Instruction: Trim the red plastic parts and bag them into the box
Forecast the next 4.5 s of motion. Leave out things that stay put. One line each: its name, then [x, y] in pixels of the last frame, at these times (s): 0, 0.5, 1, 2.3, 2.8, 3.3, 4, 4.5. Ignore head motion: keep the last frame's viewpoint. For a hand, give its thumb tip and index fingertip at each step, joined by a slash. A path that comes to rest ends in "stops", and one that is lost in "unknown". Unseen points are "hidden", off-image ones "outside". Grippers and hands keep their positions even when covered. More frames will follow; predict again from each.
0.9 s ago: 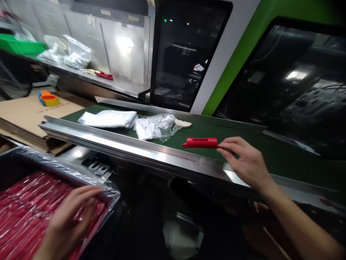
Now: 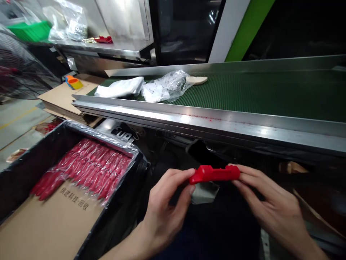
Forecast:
red plastic handle part: [215, 174] [201, 169] [184, 158] hidden hidden [159, 153] [182, 160] [180, 164]
small clear plastic bag: hidden hidden hidden hidden [170, 88] [182, 142] [202, 162] [200, 169]
left hand: [190, 188]/[198, 173] [176, 169]/[178, 164] [160, 155]/[162, 158] unknown
right hand: [238, 183]/[232, 177] [228, 172]/[220, 172] [209, 157]/[200, 162] [170, 87]/[173, 85] [174, 92]/[180, 97] [208, 161]/[206, 159] [213, 154]/[213, 157] [208, 163]/[208, 167]

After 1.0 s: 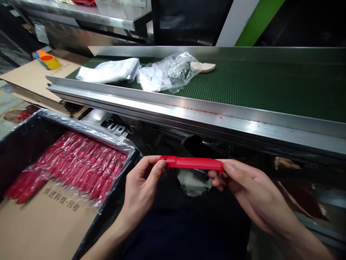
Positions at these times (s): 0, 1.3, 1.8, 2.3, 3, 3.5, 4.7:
red plastic handle part: [192, 163] hidden hidden [163, 157] [190, 166] [186, 169] [229, 181]
small clear plastic bag: hidden hidden [178, 76] [192, 147] [217, 171] [212, 177] [196, 168]
right hand: [225, 165]/[211, 169] [173, 76]/[177, 74] [184, 82]/[189, 89] [223, 170]/[222, 168] [231, 163]/[228, 164] [222, 171]/[220, 173] [250, 214]/[249, 208]

